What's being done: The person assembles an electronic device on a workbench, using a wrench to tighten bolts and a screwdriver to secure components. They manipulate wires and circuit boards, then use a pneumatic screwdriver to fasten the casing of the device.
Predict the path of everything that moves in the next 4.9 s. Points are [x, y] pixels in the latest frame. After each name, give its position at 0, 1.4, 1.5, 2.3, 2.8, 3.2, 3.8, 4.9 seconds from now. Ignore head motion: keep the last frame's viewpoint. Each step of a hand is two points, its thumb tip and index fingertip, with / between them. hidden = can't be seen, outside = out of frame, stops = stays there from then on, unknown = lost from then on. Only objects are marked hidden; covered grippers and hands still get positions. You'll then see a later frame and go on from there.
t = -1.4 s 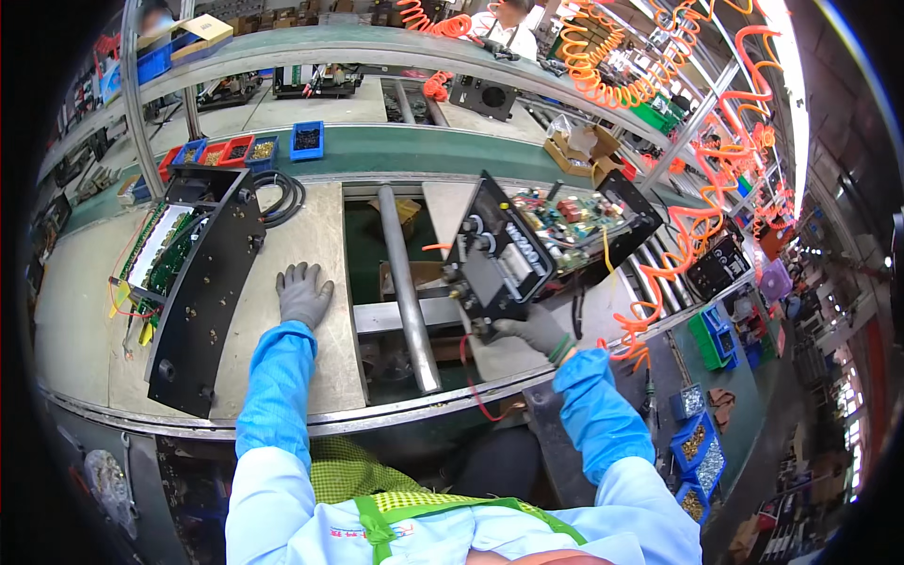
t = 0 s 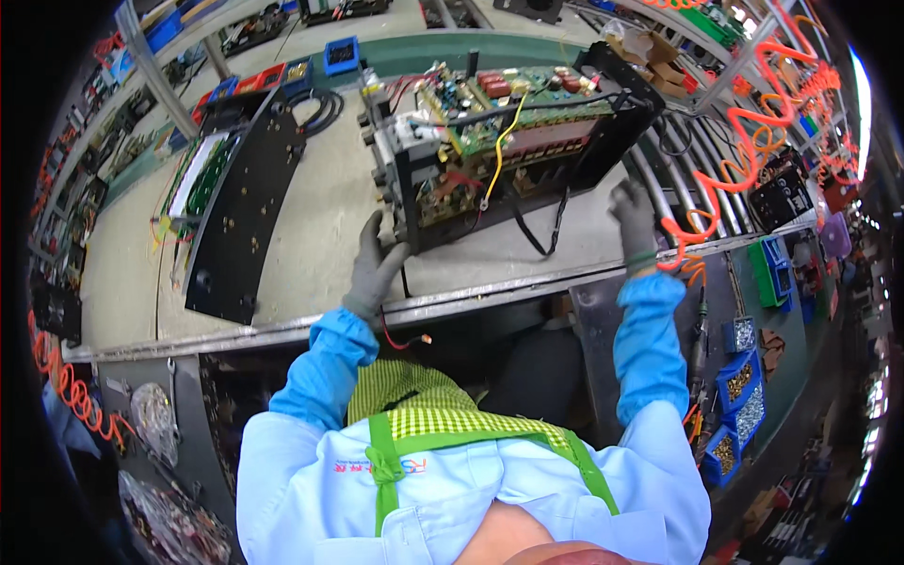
silver ratchet ring combination wrench: hidden hidden hidden hidden hidden [635, 344] [632, 339] [477, 302]
silver open-ended wrench: hidden hidden hidden hidden hidden [637, 379] [624, 362] [514, 347]
left hand: [403, 248]/[381, 219] [417, 235]/[399, 222] [411, 229]/[398, 221] [416, 228]/[397, 199] [424, 223]/[403, 194] [402, 220]/[388, 189] [406, 229]/[391, 201] [470, 283]/[483, 272]
right hand: [617, 193]/[623, 180] [627, 155]/[639, 147] [629, 166]/[641, 160] [605, 214]/[618, 201] [534, 289]/[536, 266] [690, 389]/[697, 380] [628, 377]/[641, 366] [517, 330]/[498, 333]

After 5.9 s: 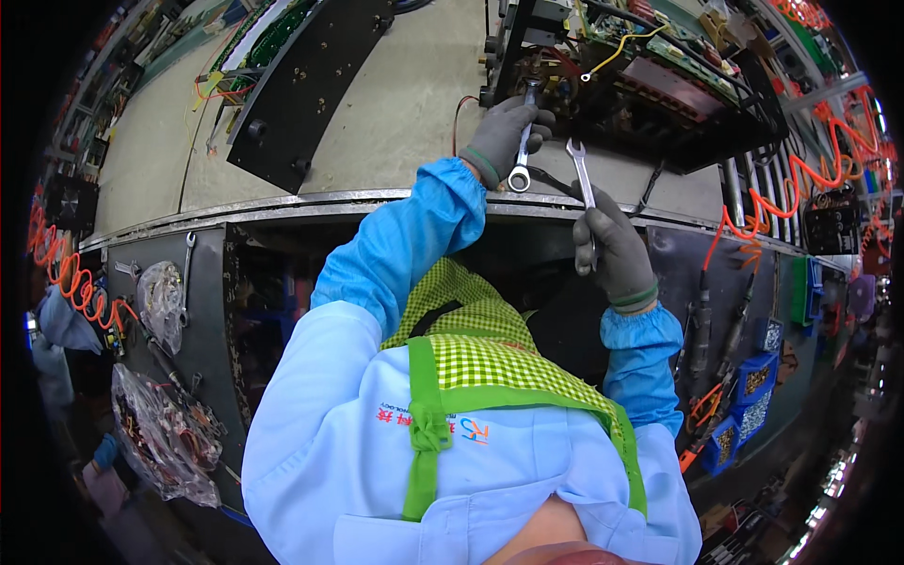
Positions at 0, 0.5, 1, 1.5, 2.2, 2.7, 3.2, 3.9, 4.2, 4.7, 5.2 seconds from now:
silver ratchet ring combination wrench: [525, 137] [520, 134] [537, 142] [523, 127] [520, 128] [516, 139] [521, 135] [532, 144] [548, 149] stops
silver open-ended wrench: [586, 195] [556, 122] [554, 116] [582, 105] [580, 99] [584, 107] [598, 103] [602, 112] [569, 132] [545, 121] [524, 114]
left hand: [533, 108]/[544, 108] [532, 104]/[543, 113] [546, 111]/[557, 110] [526, 91]/[543, 115] [534, 98]/[540, 113] [533, 109]/[538, 121] [540, 110]/[553, 115] [545, 112]/[557, 118] [554, 114]/[563, 120] [546, 131]/[555, 122] [542, 137]/[550, 130]
right hand: [596, 213]/[578, 189] [560, 126]/[543, 115] [556, 119]/[544, 110] [597, 112]/[586, 107] [588, 106]/[593, 107] [587, 120]/[602, 126] [603, 119]/[621, 120] [608, 133]/[609, 137] [571, 136]/[557, 139] [539, 116]/[528, 111] [513, 99]/[503, 100]

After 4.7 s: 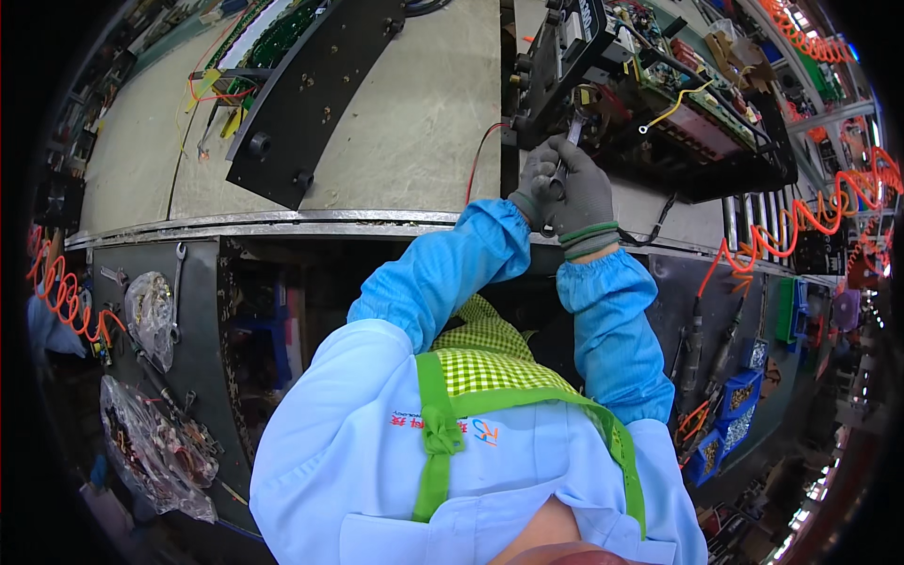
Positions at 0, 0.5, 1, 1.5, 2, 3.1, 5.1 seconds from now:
silver ratchet ring combination wrench: [557, 177] [556, 177] [556, 178] [556, 179] [538, 161] [563, 175] [527, 166]
silver open-ended wrench: [566, 153] [547, 145] [540, 138] [569, 155] [607, 148] [602, 166] [610, 161]
left hand: [559, 156]/[569, 147] [554, 161]/[563, 155] [558, 155]/[566, 153] [564, 143]/[573, 146] [565, 135]/[569, 147] [577, 143]/[585, 153] [554, 135]/[558, 151]
right hand: [560, 147]/[548, 139] [537, 126]/[524, 126] [537, 128]/[518, 126] [566, 143]/[549, 153] [616, 164]/[612, 179] [615, 195]/[601, 190] [624, 149]/[623, 142]

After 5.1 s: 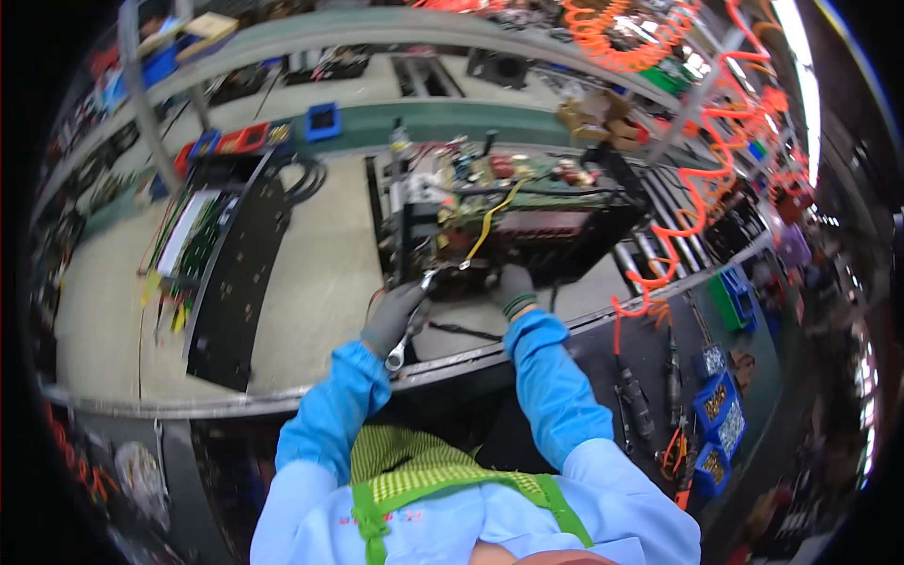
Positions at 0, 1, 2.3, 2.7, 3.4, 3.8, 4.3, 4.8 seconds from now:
silver ratchet ring combination wrench: [411, 319] [434, 320] [432, 318] [437, 316] [441, 312] [436, 325] [410, 318] [409, 325]
silver open-ended wrench: [492, 280] [522, 349] [398, 294] [396, 296] [396, 291] [420, 305] [458, 277] [542, 298]
right hand: [498, 264]/[497, 257] [505, 359]/[478, 347] [400, 286]/[390, 283] [409, 288]/[392, 283] [407, 283]/[390, 280] [421, 299]/[410, 300] [480, 280]/[481, 286] [562, 296]/[542, 297]

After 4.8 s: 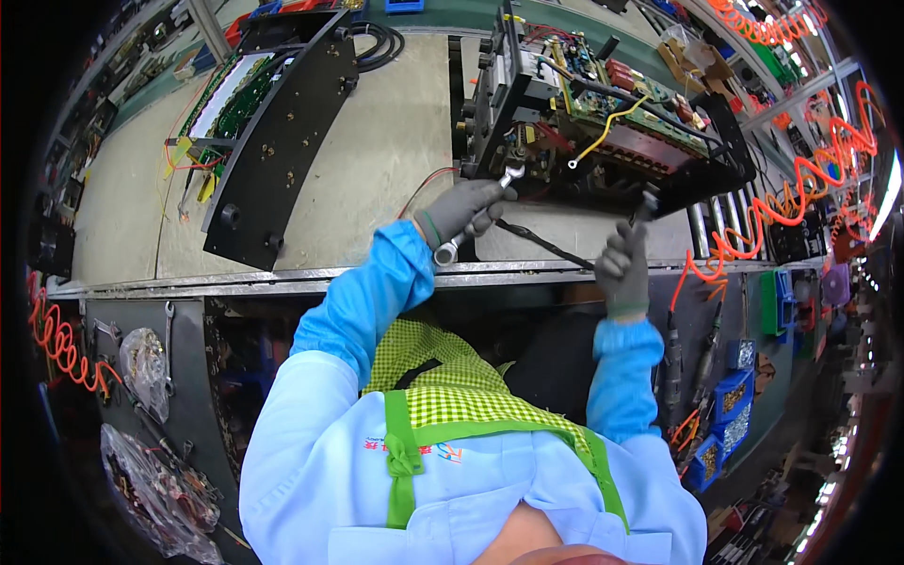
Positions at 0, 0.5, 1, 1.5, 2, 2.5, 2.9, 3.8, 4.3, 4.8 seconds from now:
silver ratchet ring combination wrench: [479, 215] [619, 293] [692, 352] stops
silver open-ended wrench: [636, 226] [634, 326] [698, 359] stops
left hand: [499, 189]/[510, 199] [632, 290]/[638, 281] [509, 162]/[522, 163] [509, 146]/[532, 142] [504, 148]/[529, 145] [501, 151]/[521, 146] [505, 149]/[530, 145] [513, 154]/[530, 153] [511, 145]/[536, 144] [513, 146]/[535, 145]
right hand: [644, 231]/[623, 225] [613, 336]/[609, 329] [686, 371]/[697, 365] [540, 184]/[545, 162] [515, 151]/[528, 148] [524, 159]/[524, 149] [518, 152]/[529, 151] [526, 155]/[535, 150] stops

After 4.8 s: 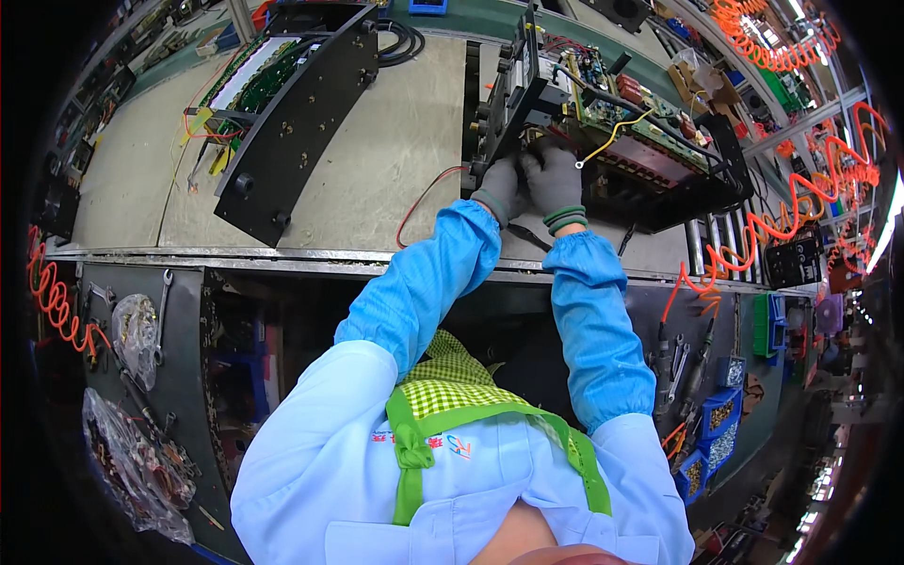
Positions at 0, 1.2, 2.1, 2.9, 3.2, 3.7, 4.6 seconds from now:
small metal fitting with attached lead: hidden hidden hidden [519, 175] [519, 189] [530, 197] [518, 228]
left hand: [516, 150]/[538, 151] [509, 146]/[533, 145] [510, 145]/[532, 139] [509, 157]/[530, 156] [509, 174]/[527, 190] [525, 196]/[524, 199] [517, 246]/[514, 219]
right hand: [523, 160]/[536, 148] [527, 155]/[532, 149] [529, 153]/[535, 148] [524, 160]/[528, 149] [557, 182]/[551, 179] [531, 209]/[536, 194] [534, 235]/[528, 223]

